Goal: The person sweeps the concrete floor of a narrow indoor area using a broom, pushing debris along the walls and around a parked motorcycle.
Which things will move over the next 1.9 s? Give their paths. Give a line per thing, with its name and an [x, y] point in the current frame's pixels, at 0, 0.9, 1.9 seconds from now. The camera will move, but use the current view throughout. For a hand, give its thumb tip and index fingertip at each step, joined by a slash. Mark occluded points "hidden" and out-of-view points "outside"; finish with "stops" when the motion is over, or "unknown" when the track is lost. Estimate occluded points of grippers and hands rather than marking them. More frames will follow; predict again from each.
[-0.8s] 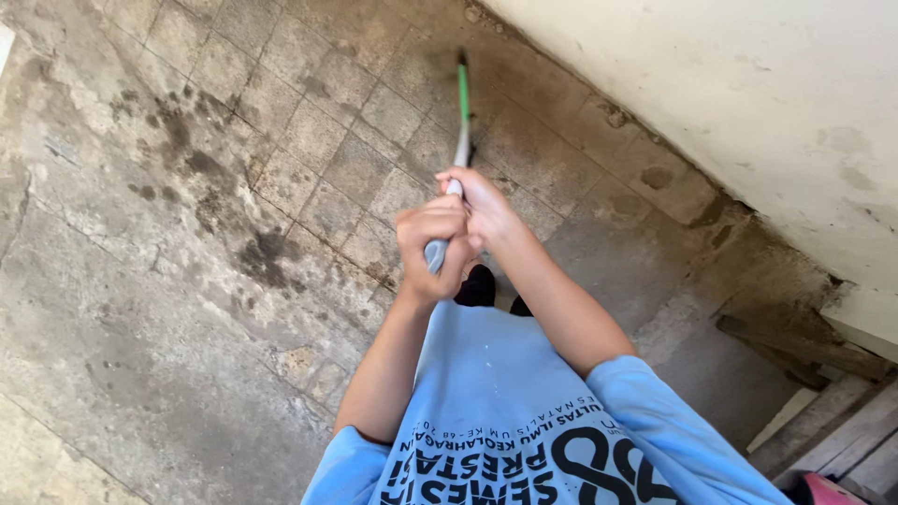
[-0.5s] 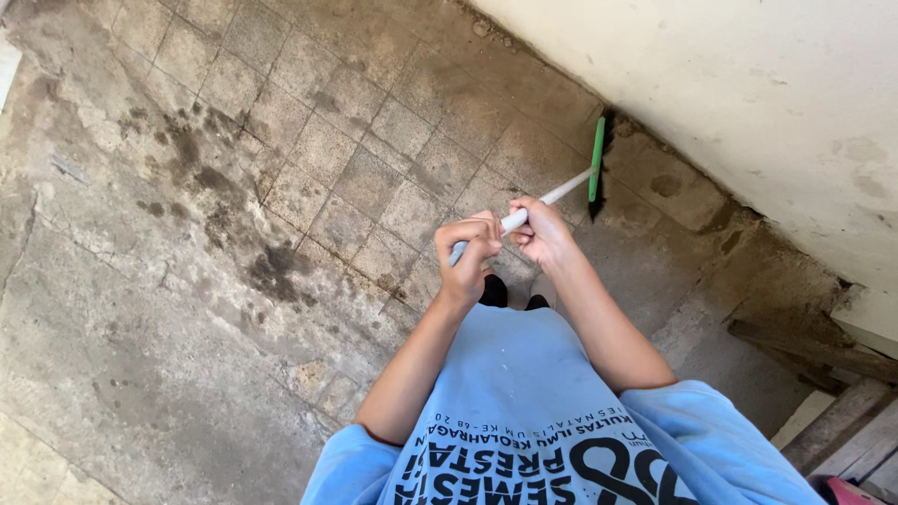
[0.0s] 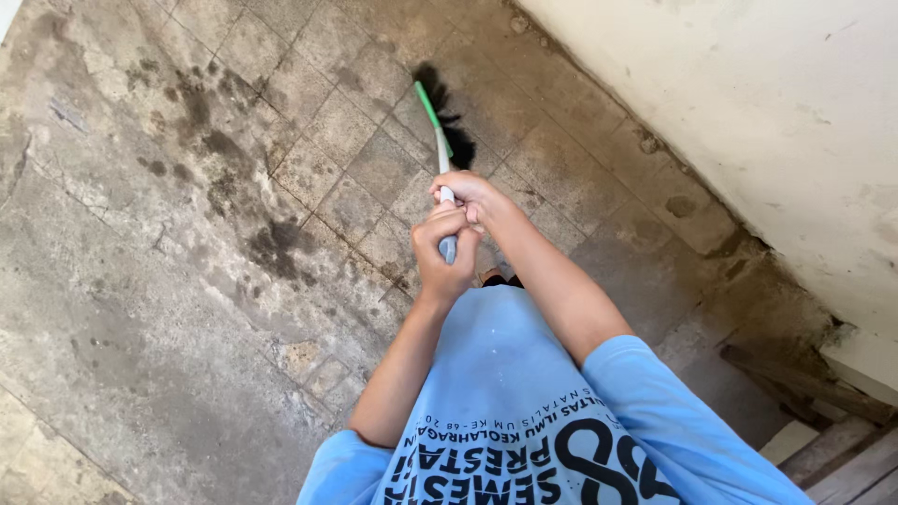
broom with green head and white handle: [443, 161] [355, 106] [209, 62]
left hand: [473, 229]/[469, 238] [418, 112]/[417, 121] [252, 27]/[250, 43]
right hand: [434, 188]/[440, 191] [382, 142]/[390, 143] [262, 97]/[273, 96]

